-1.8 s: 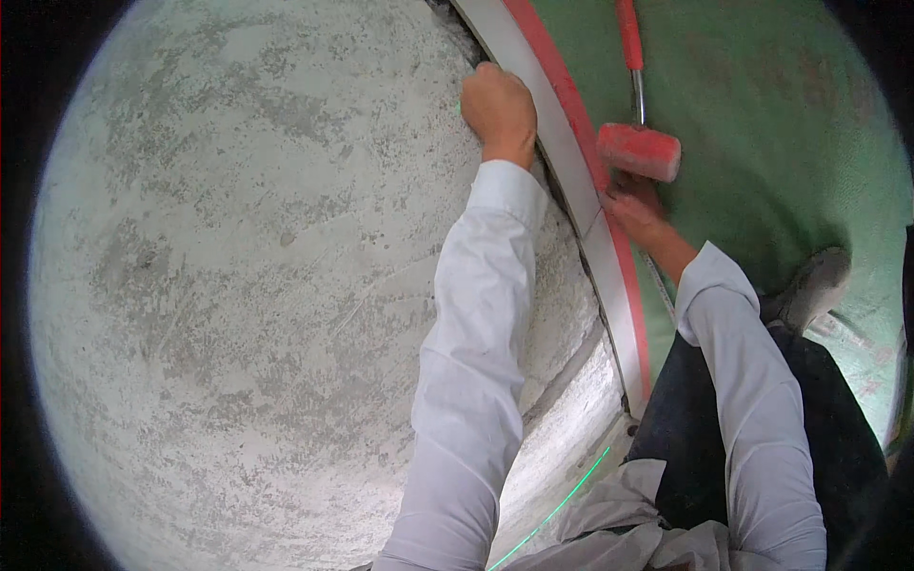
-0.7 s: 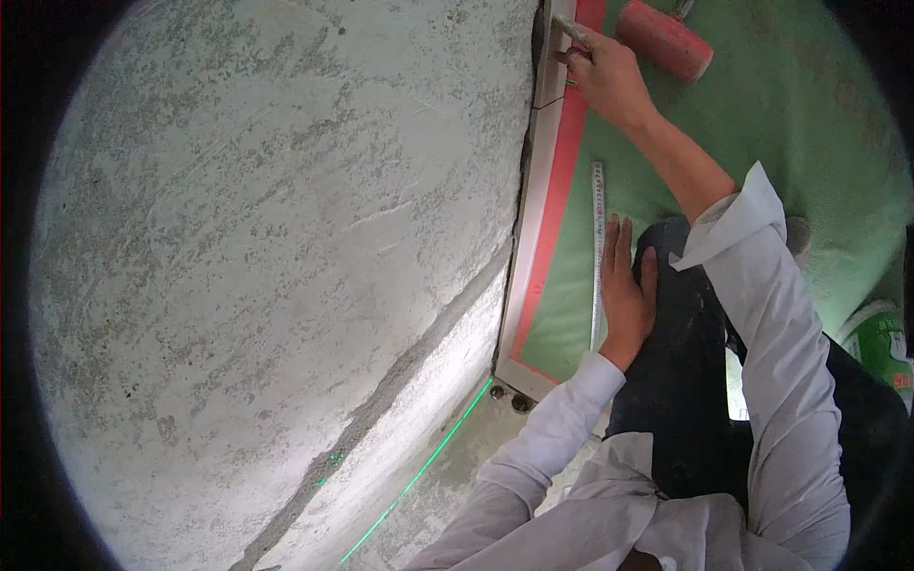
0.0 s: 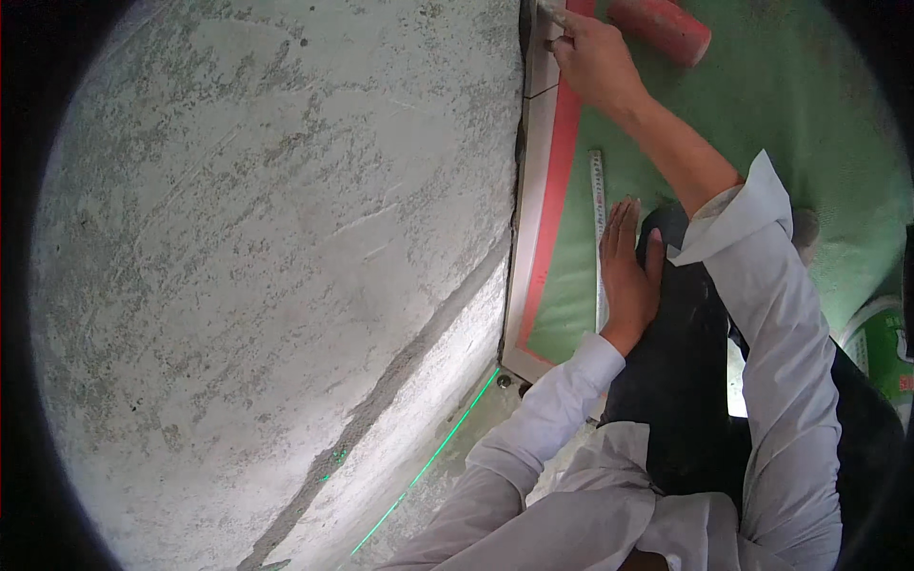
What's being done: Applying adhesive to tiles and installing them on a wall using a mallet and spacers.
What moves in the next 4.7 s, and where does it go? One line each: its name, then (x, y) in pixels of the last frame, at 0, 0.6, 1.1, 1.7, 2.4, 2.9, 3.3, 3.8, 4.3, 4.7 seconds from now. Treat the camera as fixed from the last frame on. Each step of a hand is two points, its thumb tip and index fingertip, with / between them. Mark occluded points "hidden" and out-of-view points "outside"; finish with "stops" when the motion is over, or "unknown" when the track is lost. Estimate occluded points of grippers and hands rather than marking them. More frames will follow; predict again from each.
red rubber mallet: (661, 24) (661, 24) (661, 24) (661, 24) (703, 33) hidden hidden hidden hidden hidden
left hand: (657, 234)/(636, 204) (653, 234)/(640, 205) (654, 235)/(642, 208) (594, 122)/(556, 93) (697, 179)/(645, 107) outside outside outside outside outside
right hand: (563, 42)/(551, 13) (578, 72)/(574, 58) (573, 70)/(573, 62) (598, 93)/(584, 80) (768, 53)/(772, 54) unknown

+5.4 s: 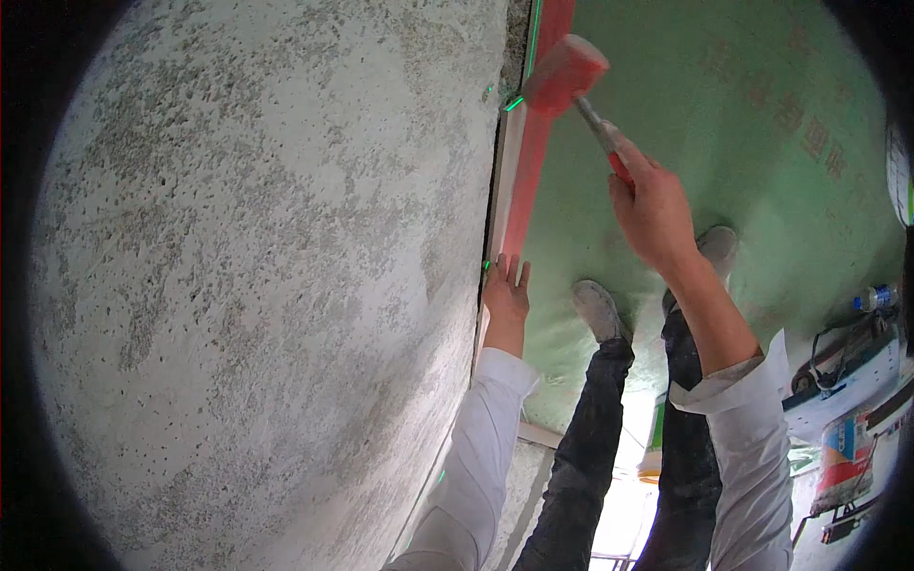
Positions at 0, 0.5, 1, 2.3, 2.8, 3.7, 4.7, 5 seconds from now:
red rubber mallet: (568, 81) (562, 84) (583, 162) (546, 178) (598, 197) (609, 396) (518, 359) (508, 325)
left hand: (488, 261)/(496, 256) (488, 259)/(496, 255) (486, 263)/(496, 251) (484, 258)/(489, 251) (488, 269)/(503, 254) (564, 519)/(569, 507) (524, 337)/(523, 319) (473, 308)/(470, 291)
right hand: (622, 181)/(614, 129) (615, 180)/(607, 130) (599, 261)/(609, 211) (558, 268)/(569, 223) (622, 278)/(629, 234) (642, 462)/(650, 446) (519, 393)/(511, 370) (504, 358)/(498, 338)

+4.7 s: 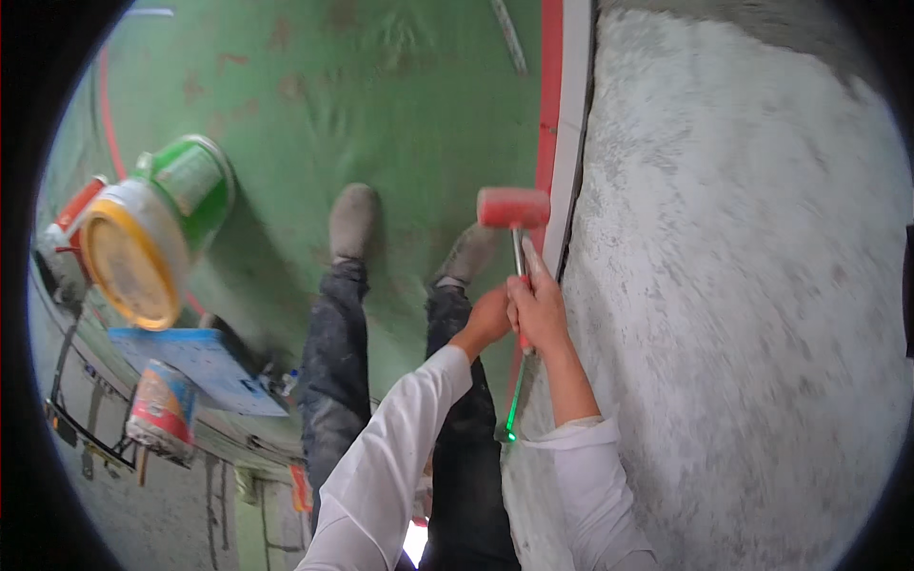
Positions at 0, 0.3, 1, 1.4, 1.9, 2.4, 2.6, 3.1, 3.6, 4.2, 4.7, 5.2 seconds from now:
red rubber mallet: (514, 214) (536, 194) (542, 187) (545, 184) (550, 189) (547, 184) (545, 182) (530, 186) (533, 182) (509, 173) (470, 293) (475, 338)
left hand: (519, 300)/(521, 284) (570, 257)/(573, 249) (569, 244)/(571, 247) (564, 240)/(566, 237) (570, 238)/(566, 223) (566, 238)/(565, 228) (565, 240)/(564, 231) (559, 247)/(558, 240) (550, 245)/(551, 236) (506, 300)/(502, 283) (385, 342)/(385, 338) (410, 439)/(408, 427)
right hand: (513, 284)/(525, 245) (537, 244)/(544, 214) (548, 232)/(553, 206) (547, 229)/(554, 204) (552, 237)/(558, 210) (546, 229)/(552, 205) (544, 225)/(550, 202) (535, 235)/(540, 207) (534, 231)/(540, 203) (515, 242)/(527, 231) (482, 369)/(482, 361) (482, 394)/(490, 378)

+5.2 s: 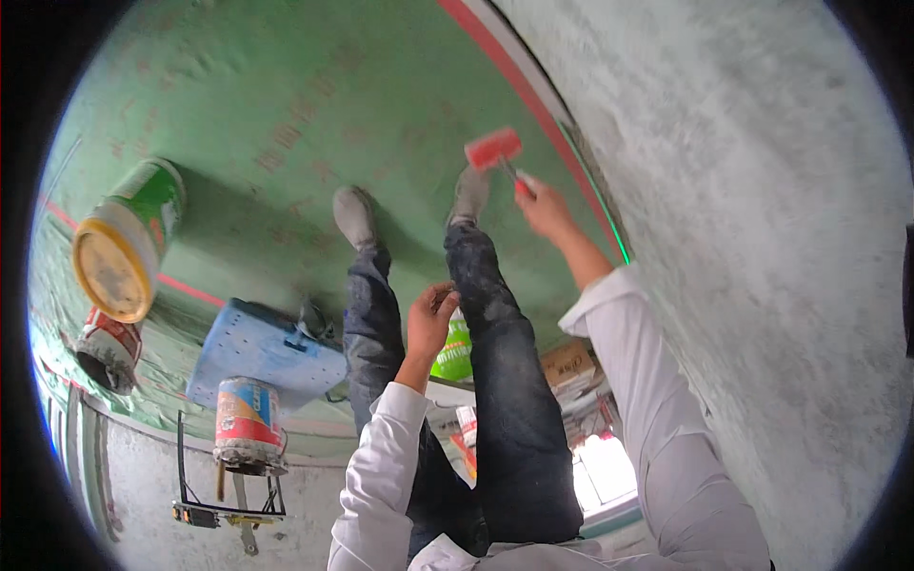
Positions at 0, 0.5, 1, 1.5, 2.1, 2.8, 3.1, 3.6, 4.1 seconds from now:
red rubber mallet: (496, 151) (512, 118) (530, 122) (506, 150) stops
left hand: (453, 292)/(450, 281) (481, 303)/(480, 296) (498, 302)/(494, 296) (491, 304)/(490, 297) (469, 284)/(467, 273) (389, 338)/(389, 326) (352, 409)/(360, 396) (470, 367)/(468, 361) (447, 386)/(486, 381)
right hand: (518, 191)/(521, 170) (530, 154)/(532, 135) (540, 155)/(545, 135) (471, 219)/(475, 209) (484, 197)/(486, 203) (531, 295)/(536, 290) (455, 234)/(475, 220) (255, 354)/(262, 332) (369, 431)/(367, 415)

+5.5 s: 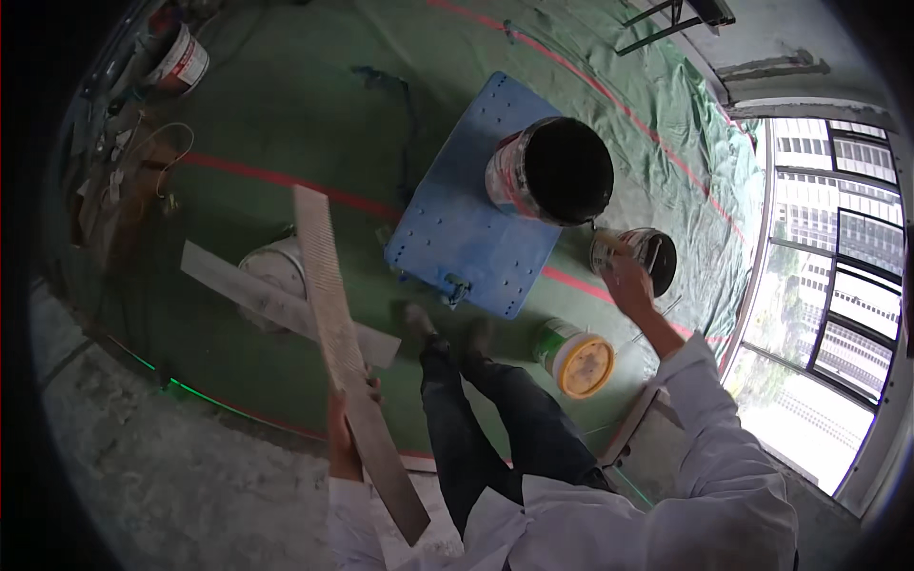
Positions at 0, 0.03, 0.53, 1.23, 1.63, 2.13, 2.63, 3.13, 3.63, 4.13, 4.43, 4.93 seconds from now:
long grey skirting tile: (347, 364) (357, 359) (460, 297) (521, 300) (525, 302) (530, 305) (530, 308) (535, 302) (547, 311) (546, 312) (547, 317) (523, 320)
wooden-handled trowel: (596, 231) (596, 231) (590, 223) (540, 184) (550, 173) (632, 181) (570, 221) (586, 209) (591, 216) (605, 195) (599, 169) (586, 234)
left hand: (331, 394)/(352, 369) (341, 393)/(362, 367) (441, 331)/(476, 331) (523, 337)/(553, 345) (525, 339)/(556, 346) (519, 338)/(549, 335) (514, 335)/(547, 335) (516, 338)/(558, 344) (528, 343)/(569, 349) (526, 349)/(561, 367) (526, 359)/(568, 373) (508, 358)/(556, 364)
right hand: (597, 281)/(599, 276) (603, 262)/(607, 258) (597, 238)/(603, 237) (534, 175)/(536, 189) (544, 177)/(550, 184) (642, 223)/(628, 224) (573, 261)/(570, 266) (615, 231)/(597, 245) (611, 232)/(597, 249) (634, 200)/(630, 222) (619, 195)/(618, 212) (610, 261)/(612, 255)

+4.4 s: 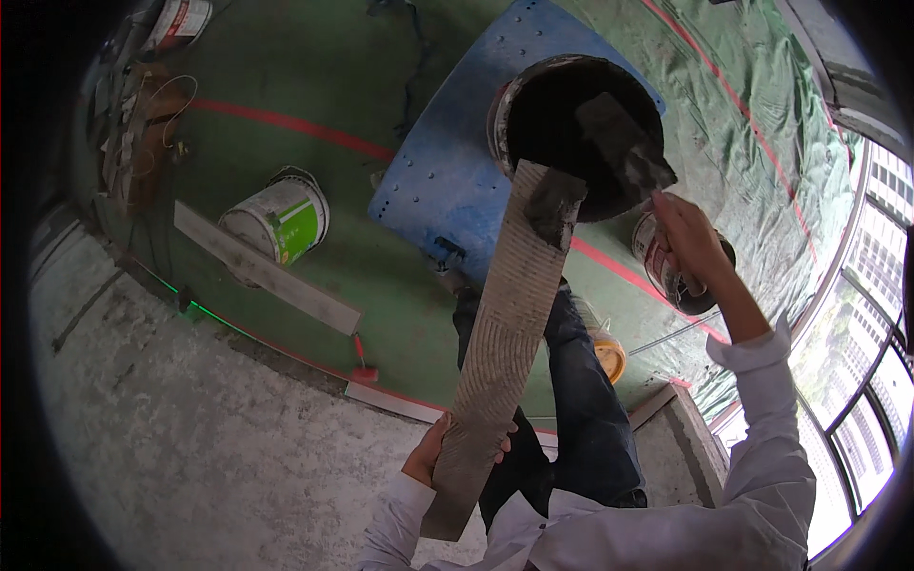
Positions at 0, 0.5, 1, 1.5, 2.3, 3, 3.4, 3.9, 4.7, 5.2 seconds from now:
long grey skirting tile: (504, 345) (473, 340) (478, 337) (484, 335) (484, 343) (440, 345) (439, 312) (457, 303) (454, 301) (452, 312)
wooden-handled trowel: (630, 151) (607, 231) (611, 204) (573, 206) (578, 202) (639, 181) (625, 212) (606, 240) (481, 236) (626, 162)
left hand: (446, 402)/(506, 422) (428, 394)/(495, 407) (429, 390)/(495, 398) (435, 386)/(504, 396) (435, 406)/(488, 417) (411, 381)/(460, 383) (417, 302)/(458, 305) (427, 304)/(469, 300) (425, 359)/(466, 364) (418, 413)/(464, 414)
right hand: (652, 202)/(647, 225) (630, 277)/(635, 269) (632, 261)/(621, 270) (617, 254)/(597, 268) (647, 229)/(636, 254) (665, 193)/(679, 183) (645, 197)/(671, 211) (649, 266)/(641, 286) (458, 286)/(468, 285) (638, 237)/(652, 230)

